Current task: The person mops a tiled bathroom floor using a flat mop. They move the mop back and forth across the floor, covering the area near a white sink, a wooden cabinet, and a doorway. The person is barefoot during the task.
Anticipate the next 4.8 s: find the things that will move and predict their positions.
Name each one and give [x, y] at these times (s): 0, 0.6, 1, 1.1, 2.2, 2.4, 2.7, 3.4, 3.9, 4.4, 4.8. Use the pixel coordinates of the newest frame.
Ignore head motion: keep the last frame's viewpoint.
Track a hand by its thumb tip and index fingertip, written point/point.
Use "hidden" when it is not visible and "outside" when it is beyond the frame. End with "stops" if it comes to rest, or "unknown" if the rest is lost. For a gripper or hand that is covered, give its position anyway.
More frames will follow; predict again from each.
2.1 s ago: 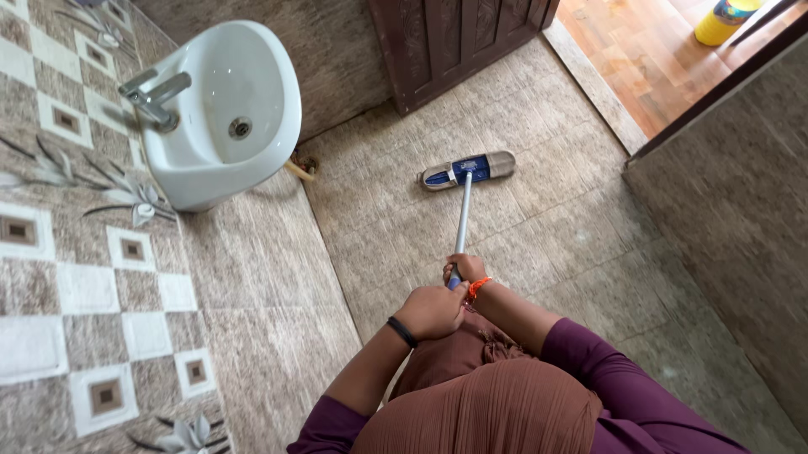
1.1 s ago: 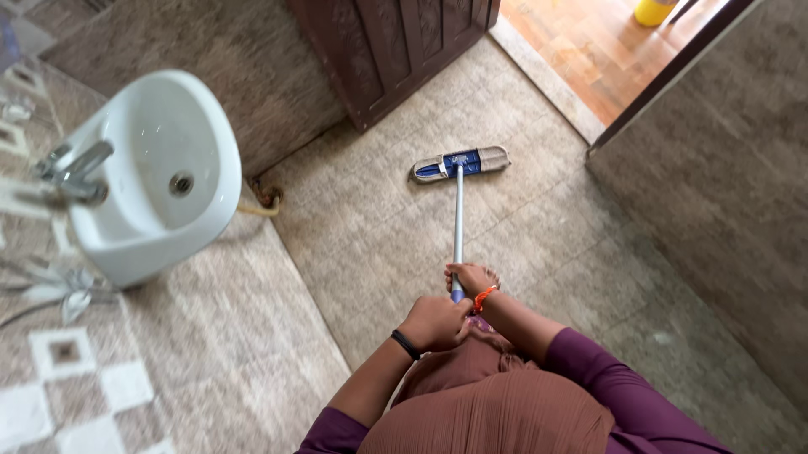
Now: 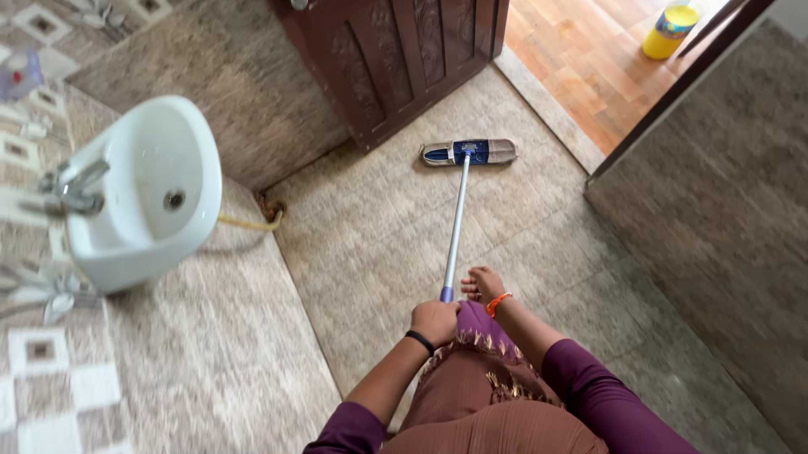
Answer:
flat mop with blue head and silver handle: [462, 195] [419, 376] [425, 350] [436, 323] [485, 139] [481, 179] [469, 261] [450, 296] [486, 151] [492, 145] [470, 261]
left hand: [452, 315]/[455, 315] outside outside [410, 453]/[411, 450] [489, 269]/[483, 270] [493, 300]/[489, 303] [480, 388]/[475, 388] [469, 443]/[460, 432] [510, 247]/[503, 242] [511, 276]/[506, 267] [473, 414]/[470, 397]
right hand: [468, 268]/[468, 267] [404, 424]/[406, 405] [405, 410]/[401, 394] [414, 387]/[412, 369] [475, 248]/[472, 239] [482, 279]/[478, 270] [473, 355]/[470, 344] [455, 392]/[448, 380] [497, 226]/[487, 223] [494, 241]/[485, 240] [462, 368]/[455, 361]

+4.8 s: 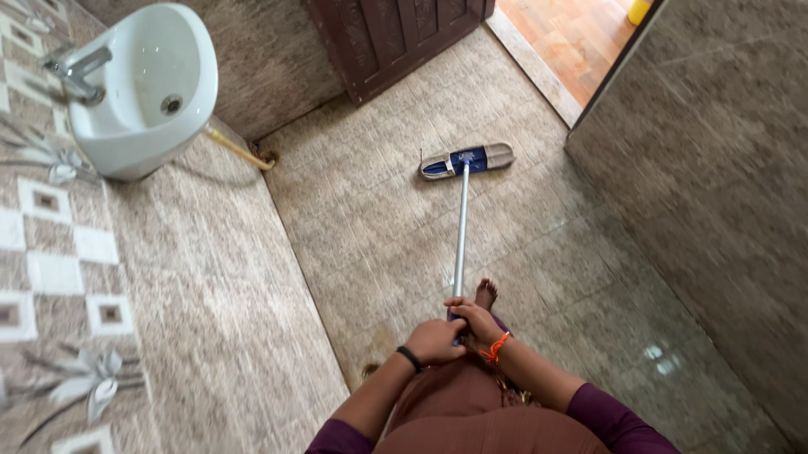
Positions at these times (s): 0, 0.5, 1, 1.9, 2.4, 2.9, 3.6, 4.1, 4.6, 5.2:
flat mop with blue head and silver handle: [463, 204] [434, 342] [461, 254] [508, 89] [475, 214] [435, 299] [496, 171] [525, 123] [498, 222] [456, 269]
left hand: [464, 345]/[460, 331] [426, 441]/[420, 435] [459, 374]/[449, 371] [505, 185]/[500, 185] [452, 361]/[453, 344] [410, 413]/[405, 404] [482, 285]/[481, 273] [516, 236]/[501, 227] [457, 362]/[455, 323] [421, 402]/[422, 377]
right hand: [453, 308]/[446, 303] [418, 389]/[415, 386] [447, 328]/[447, 327] [487, 163]/[484, 162] [445, 317]/[441, 316] [407, 359]/[399, 362] [469, 255]/[477, 241] [503, 198]/[512, 186] [450, 300]/[469, 292] [416, 333]/[429, 325]

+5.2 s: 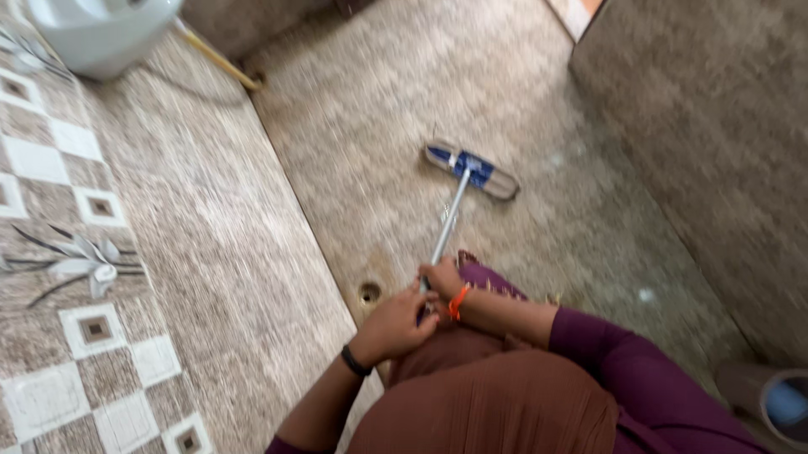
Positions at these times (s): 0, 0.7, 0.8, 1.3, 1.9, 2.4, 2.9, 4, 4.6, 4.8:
flat mop with blue head and silver handle: [458, 198] [497, 109] [513, 90] [541, 32] [511, 142] [484, 213] [519, 125] [539, 97] [486, 208] [485, 202]
left hand: [434, 319]/[433, 299] [494, 220]/[493, 211] [523, 186]/[520, 179] [540, 151]/[537, 146] [499, 250]/[499, 248] [495, 327]/[490, 316] [534, 234]/[537, 226] [530, 201]/[530, 199] [444, 282]/[450, 282] [452, 283]/[458, 283]
right hand: [421, 270]/[433, 263] [465, 202]/[473, 186] [479, 174]/[487, 160] [516, 129]/[526, 121] [479, 223]/[490, 212] [460, 275]/[463, 261] [494, 198]/[495, 189] [515, 179]/[512, 170] [452, 254]/[444, 247] [454, 250]/[446, 246]

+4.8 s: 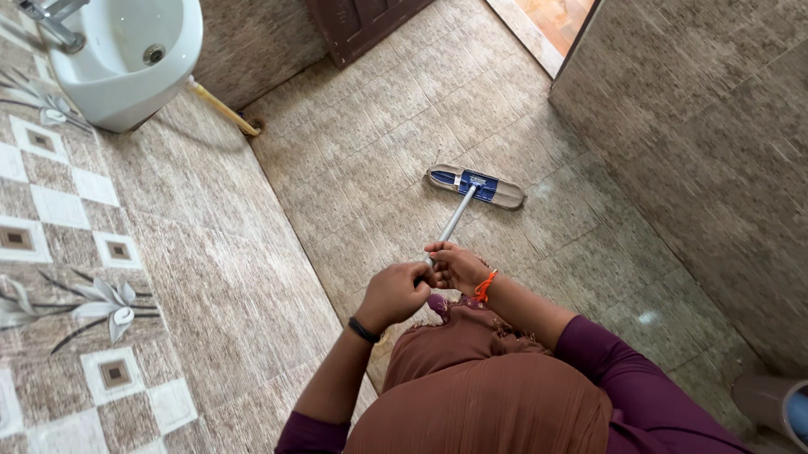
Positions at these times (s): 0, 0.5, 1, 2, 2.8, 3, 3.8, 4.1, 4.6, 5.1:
flat mop with blue head and silver handle: [463, 204] [512, 105] [537, 49] [446, 224] [497, 112] [526, 58] [517, 83] [486, 165] [461, 217] [504, 82]
left hand: [423, 284]/[431, 285] [499, 190]/[500, 191] [514, 137]/[506, 132] [383, 294]/[375, 301] [501, 184]/[488, 189] [548, 130]/[535, 132] [486, 179]/[485, 176] [446, 261]/[441, 259] [436, 291]/[430, 285] [491, 174]/[489, 172]
right hand: [434, 254]/[427, 250] [486, 176]/[482, 169] [540, 128]/[529, 130] [398, 263]/[387, 270] [471, 175]/[464, 178] [508, 125]/[505, 121] [485, 166]/[477, 166] [441, 227]/[436, 223] [426, 265]/[425, 269] [479, 161]/[475, 153]

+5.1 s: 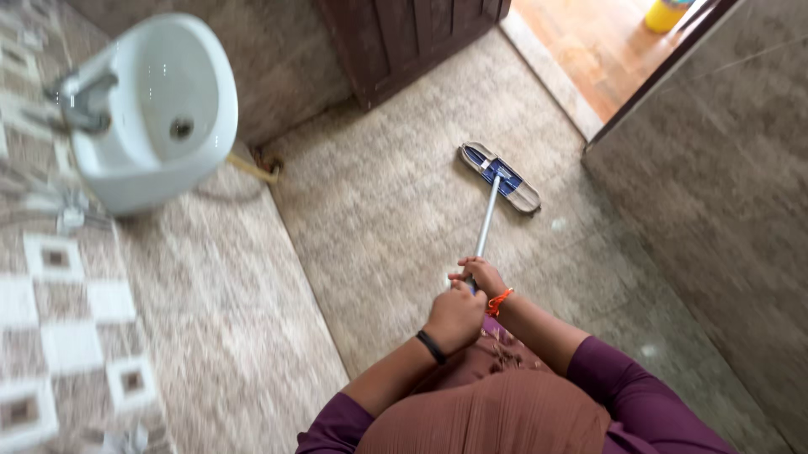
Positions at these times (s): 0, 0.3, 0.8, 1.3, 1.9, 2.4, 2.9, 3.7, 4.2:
flat mop with blue head and silver handle: [492, 202] [512, 136] [496, 150] [429, 302] [448, 187] [473, 73] [495, 91] [422, 227] [450, 195]
left hand: [476, 313]/[474, 308] [497, 233]/[498, 227] [450, 273]/[451, 267] [382, 375]/[378, 373] [420, 284]/[416, 283] [431, 145]/[430, 144] [434, 180]/[433, 180] [363, 315]/[367, 305] [393, 269]/[396, 260]
right hand: [466, 273]/[462, 262] [485, 206]/[484, 195] [449, 239]/[452, 228] [395, 328]/[394, 326] [422, 249]/[425, 245] [433, 146]/[435, 143] [431, 152]/[431, 150] [372, 274]/[377, 265] [399, 240]/[404, 232]

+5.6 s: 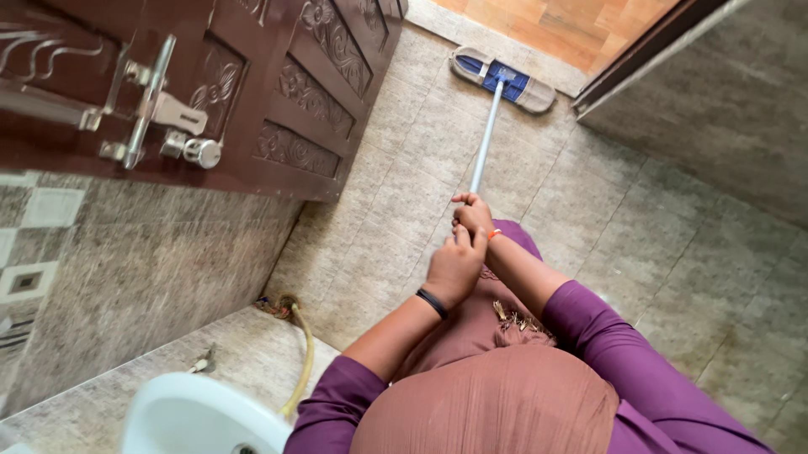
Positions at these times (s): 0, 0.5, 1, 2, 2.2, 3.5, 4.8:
flat mop with blue head and silver handle: [491, 119] [455, 194] [466, 202] [486, 123] [474, 91] [492, 74] [464, 78]
left hand: [473, 247]/[477, 227] [422, 313]/[429, 293] [441, 317]/[445, 300] [436, 185]/[449, 159] [433, 136]/[450, 111] [458, 100]/[476, 87] [354, 25]/[386, 21]
right hand: [457, 212]/[456, 198] [415, 254]/[421, 238] [423, 260]/[427, 246] [436, 156]/[441, 149] [432, 123]/[440, 120] [469, 114]/[475, 113] [439, 94]/[439, 101]

